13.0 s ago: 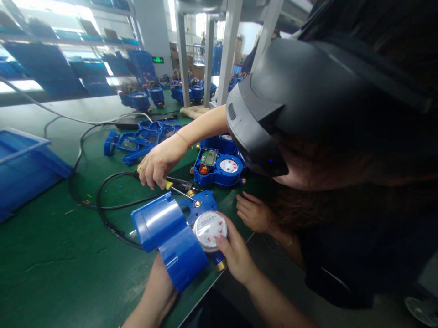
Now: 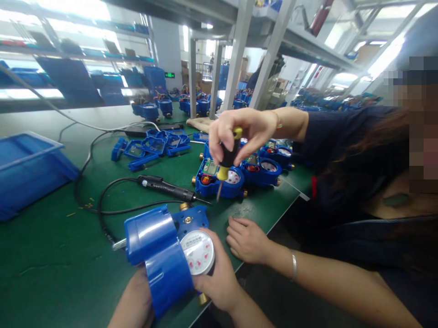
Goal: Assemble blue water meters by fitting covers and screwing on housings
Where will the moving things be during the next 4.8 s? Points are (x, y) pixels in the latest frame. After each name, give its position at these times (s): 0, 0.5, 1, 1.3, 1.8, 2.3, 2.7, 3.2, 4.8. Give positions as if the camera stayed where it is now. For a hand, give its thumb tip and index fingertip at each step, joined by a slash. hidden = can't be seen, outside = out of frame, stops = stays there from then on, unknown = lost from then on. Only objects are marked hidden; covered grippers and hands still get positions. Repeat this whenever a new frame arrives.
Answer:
blue water meter with fitted cover: (170, 255) (132, 277) outside (46, 327) outside outside outside (97, 298) (145, 269)
left hand: (174, 257)/(173, 245) (119, 282)/(124, 266) outside/(17, 325) outside/(17, 309) outside/(8, 315) (16, 308)/(44, 271) outside/(33, 277) outside/(15, 270) outside/(10, 316)
right hand: (186, 281)/(198, 231) (140, 322)/(166, 248) outside/(74, 297) outside/(92, 282) (49, 281)/(95, 239) (49, 285)/(98, 237) (35, 289)/(72, 250) (188, 231)/(184, 229) (219, 226)/(219, 230)

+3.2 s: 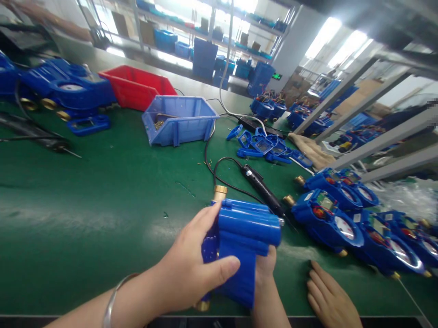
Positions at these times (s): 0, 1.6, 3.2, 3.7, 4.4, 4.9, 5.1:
blue water meter with fitted cover: (236, 251) (251, 248) hidden hidden hidden hidden hidden
blue water meter with exposed display board: (327, 221) (327, 221) (327, 221) (324, 225) (322, 230) (255, 227) (214, 225)
left hand: (235, 255)/(224, 203) (235, 289)/(228, 233) unknown
right hand: (302, 257)/(289, 248) (319, 271)/(309, 271) (352, 215)/(352, 210) (333, 221)/(330, 208) (327, 222)/(323, 205) (267, 216)/(263, 202) (223, 216)/(228, 202)

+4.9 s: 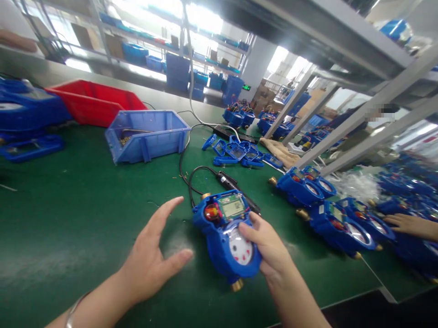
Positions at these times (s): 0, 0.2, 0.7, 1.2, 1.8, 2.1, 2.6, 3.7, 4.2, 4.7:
blue water meter with exposed display board: (229, 237) (189, 243) (173, 248) stops
blue meter cover with clear window: (227, 161) (227, 161) (227, 161) (222, 160) (242, 181) (219, 208) (211, 228) (213, 245) (213, 243) (216, 240)
left hand: (185, 241)/(175, 201) (180, 231)/(167, 198) (172, 229)/(167, 197) (187, 231)/(198, 217) (187, 218)/(196, 210) (205, 208)/(202, 189) (207, 225)/(209, 224) (141, 216)/(154, 211) (158, 196)/(163, 202) (166, 214)/(165, 210)
right hand: (238, 224)/(237, 210) (194, 233)/(204, 215) (226, 166)/(233, 155) (221, 161)/(223, 159) (249, 181)/(247, 180) (233, 202)/(229, 200) (226, 220)/(224, 214) (224, 260)/(206, 216) (221, 272)/(200, 216) (208, 227)/(188, 225)

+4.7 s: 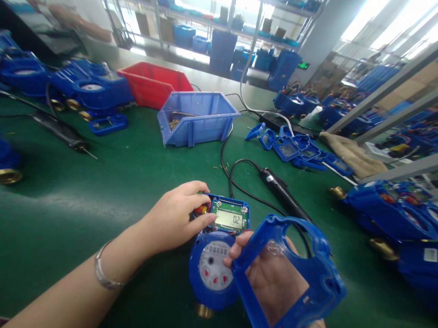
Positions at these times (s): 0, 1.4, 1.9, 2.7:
blue meter cover with clear window: (285, 275) (280, 270) (276, 267) (232, 194)
left hand: (212, 213)/(210, 206) (199, 220)/(201, 208) (197, 213)/(202, 209) (197, 202)/(201, 206)
right hand: (276, 256)/(245, 240) (304, 318)/(262, 232) (295, 315)/(250, 231) (232, 229)/(236, 178)

